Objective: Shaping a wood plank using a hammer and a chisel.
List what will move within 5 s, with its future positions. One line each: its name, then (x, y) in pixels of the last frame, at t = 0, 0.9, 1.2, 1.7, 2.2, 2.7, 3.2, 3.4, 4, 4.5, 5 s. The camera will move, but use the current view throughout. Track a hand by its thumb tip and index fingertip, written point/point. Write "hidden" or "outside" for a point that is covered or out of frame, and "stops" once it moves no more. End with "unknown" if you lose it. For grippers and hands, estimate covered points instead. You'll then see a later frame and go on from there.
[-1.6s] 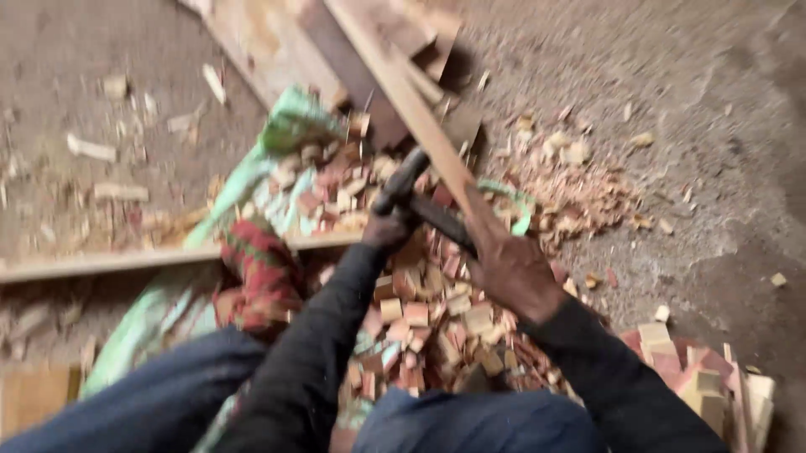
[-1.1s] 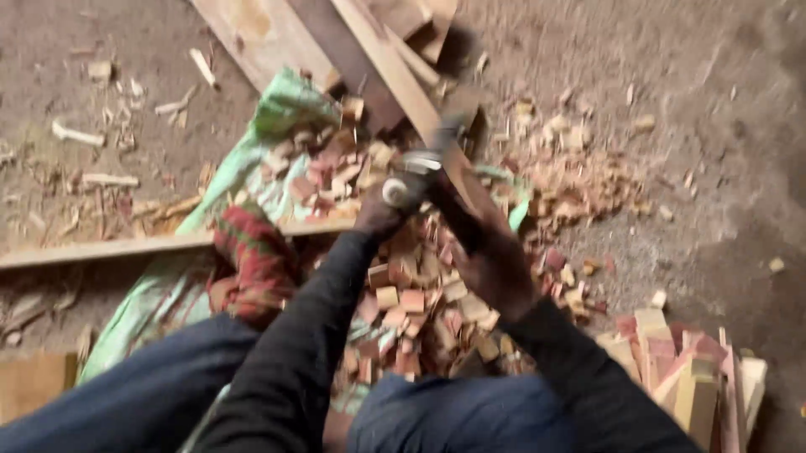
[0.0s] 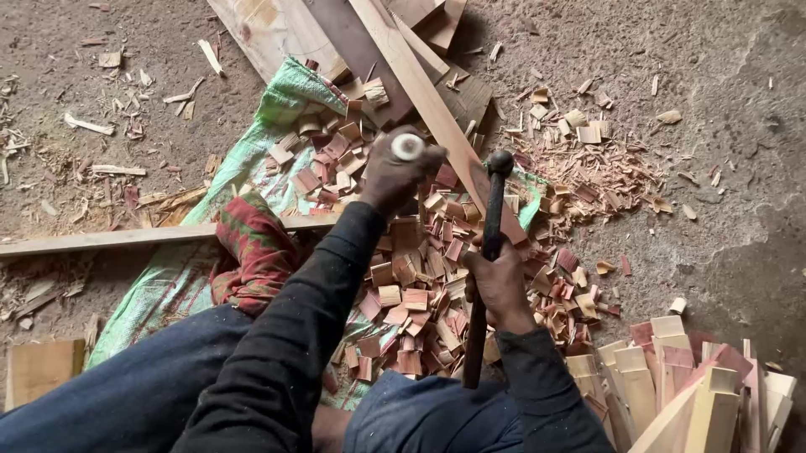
ball-peen hammer: (487, 252) (470, 221) (479, 224) (492, 244) (484, 246) (490, 212) (457, 222) (460, 225) (497, 246) (488, 248) (487, 250)
wooden-handled chisel: (405, 155) (411, 184) (417, 196) (393, 151) (426, 166) (415, 173) (401, 210) (409, 196) (392, 142) stops
left hand: (444, 152)/(430, 156) (439, 195)/(433, 183) (447, 205)/(443, 185) (433, 143)/(421, 149) (456, 168)/(443, 173) (443, 180)/(440, 169) (433, 200)/(433, 176) (438, 200)/(434, 180) (430, 138)/(425, 146) stops
right hand: (463, 254)/(473, 244) (477, 239)/(480, 211) (472, 247)/(501, 218) (472, 254)/(486, 254) (466, 259)/(478, 258) (491, 222)/(514, 187) (487, 248)/(478, 207) (479, 245)/(481, 206) (472, 249)/(486, 253) (465, 258)/(473, 248) (463, 259)/(471, 248)

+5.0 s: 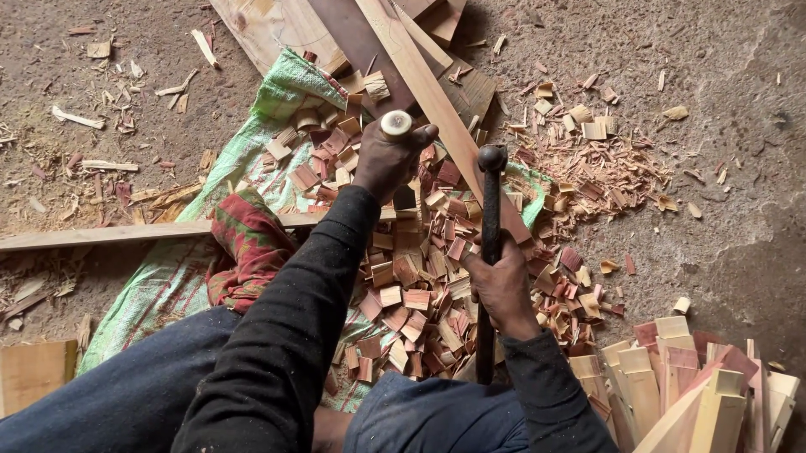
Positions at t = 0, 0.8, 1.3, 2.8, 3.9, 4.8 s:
ball-peen hammer: (490, 247) (489, 247) (488, 247) (470, 206) (494, 244) (502, 241)
wooden-handled chisel: (397, 138) (396, 138) (396, 138) (410, 181) (437, 221) (328, 201)
left hand: (435, 130)/(425, 142) (433, 131)/(424, 140) (433, 132)/(424, 141) (444, 182)/(442, 169) (445, 214)/(445, 199) (371, 213)/(365, 207)
right hand: (466, 256)/(474, 244) (465, 256)/(474, 245) (464, 256)/(473, 246) (487, 226)/(494, 190) (474, 247)/(483, 243) (480, 240)/(488, 232)

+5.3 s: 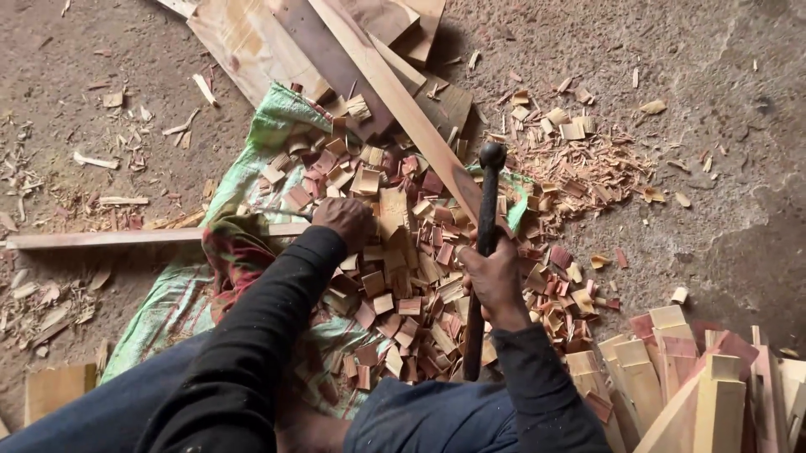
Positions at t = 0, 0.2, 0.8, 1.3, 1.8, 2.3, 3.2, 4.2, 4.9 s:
ball-peen hammer: (485, 245) (484, 243) (488, 245) (488, 246) (486, 247) (528, 218) (490, 252) (489, 253) (448, 216)
wooden-handled chisel: (317, 218) (315, 218) (400, 147) (395, 153) (380, 164) (392, 184) (383, 161) (376, 168) (387, 212)
left hand: (364, 221)/(356, 229) (365, 222)/(353, 234) (407, 158)/(409, 137) (430, 154)/(420, 145) (413, 156)/(401, 158) (424, 180)/(411, 188) (421, 157)/(409, 159) (408, 154)/(396, 167) (418, 195)/(420, 172)
right hand: (463, 250)/(472, 239) (463, 248)/(471, 237) (463, 248)/(473, 240) (458, 249)/(471, 244) (459, 251)/(469, 244) (484, 229)/(491, 206) (466, 266)/(476, 265) (462, 267)/(473, 258) (470, 236)/(465, 195)

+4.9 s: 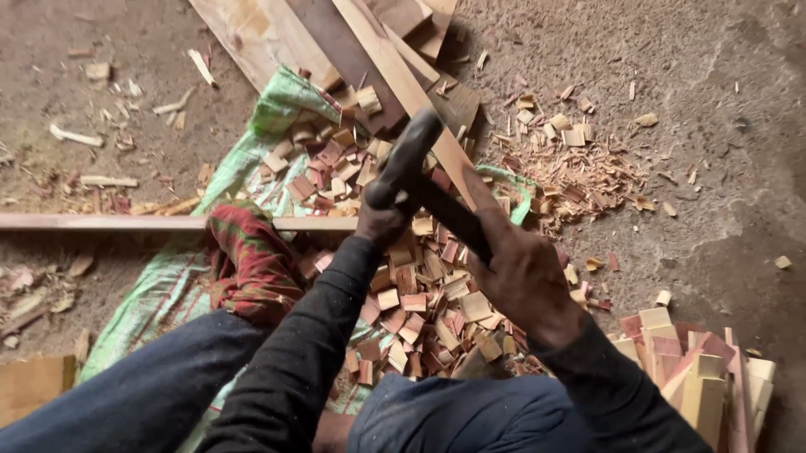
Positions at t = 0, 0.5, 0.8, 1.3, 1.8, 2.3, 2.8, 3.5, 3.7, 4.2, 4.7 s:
ball-peen hammer: (457, 219) (450, 217) (451, 217) (463, 232) (497, 253) (490, 253) (493, 252) (481, 224) (469, 226) (472, 251) (448, 254)
wooden-handled chisel: (384, 210) (381, 201) (381, 203) (391, 192) (396, 160) (394, 159) (393, 155) (412, 187) (403, 198) (406, 214) (390, 242)
left hand: (416, 195)/(420, 172) (417, 192)/(413, 171) (411, 202)/(404, 176) (414, 197)/(408, 179) (433, 155)/(416, 156) (430, 150)/(419, 162) (429, 153)/(416, 163) (446, 196)/(439, 177) (442, 199)/(438, 176) (433, 223)/(435, 199) (416, 228)/(413, 207)
right hand: (477, 240)/(477, 199) (481, 236)/(475, 209) (480, 249)/(475, 228) (456, 261)/(468, 240) (468, 254)/(478, 247) (464, 261)/(475, 253) (469, 261)/(478, 251) (477, 249)/(488, 230) (477, 248)/(487, 230) (470, 257)/(479, 236) (478, 266)/(473, 245)

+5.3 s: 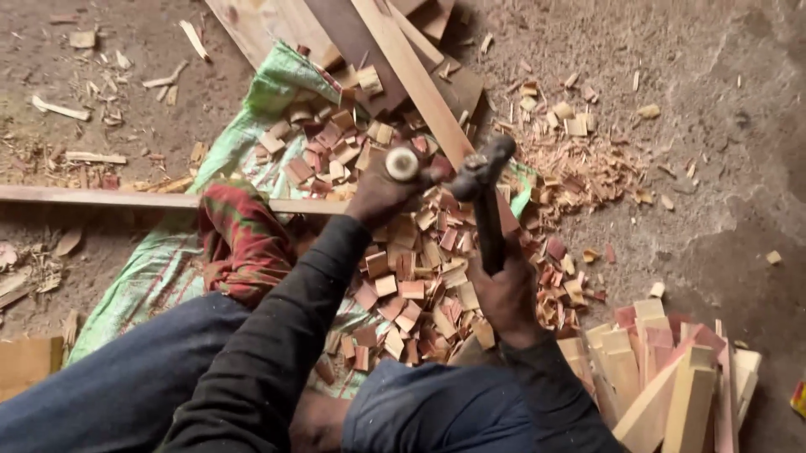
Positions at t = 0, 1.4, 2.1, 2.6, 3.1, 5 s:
ball-peen hammer: (491, 242) (481, 327) stops
wooden-handled chisel: (401, 169) (491, 260) (497, 263) (497, 250) (487, 235) hidden
pale wood plank: (184, 201) (204, 205) (251, 142) (323, 28) (362, 71) (362, 71)
left hand: (441, 176)/(429, 172) (377, 214)/(375, 183) (371, 193)/(393, 167) (403, 138)/(382, 99) (295, 107)/(295, 75) (114, 322)/(57, 321)
right hand: (473, 253)/(488, 249) (484, 228)/(480, 229) (492, 234)/(499, 219) (494, 215)/(502, 202) (482, 205)/(488, 190) unknown

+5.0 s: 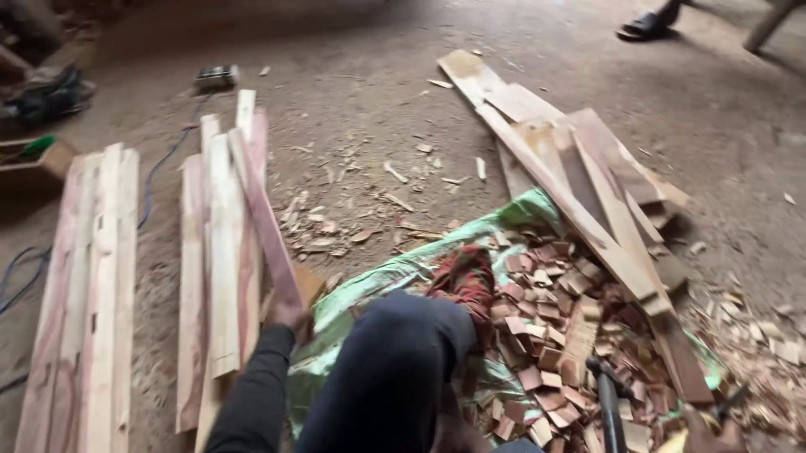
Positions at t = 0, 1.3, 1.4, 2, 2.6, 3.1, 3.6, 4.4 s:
ball-peen hammer: (611, 415) (611, 415) (611, 415) (611, 415) (648, 406) (647, 400) (700, 348) (663, 317)
wooden-handled chisel: hidden (638, 416) (637, 415) (613, 414) (580, 284) (579, 282) (576, 295) (571, 329)
reddish wood plank: (267, 233) (444, 256) (444, 256) (476, 252) stops
left hand: (307, 307)/(283, 289) (509, 331)/(502, 314) (513, 331)/(503, 317) (597, 427)/(644, 415) (608, 304)/(595, 300) (610, 294)/(596, 295) (602, 307)/(592, 308) (596, 337)/(598, 311)

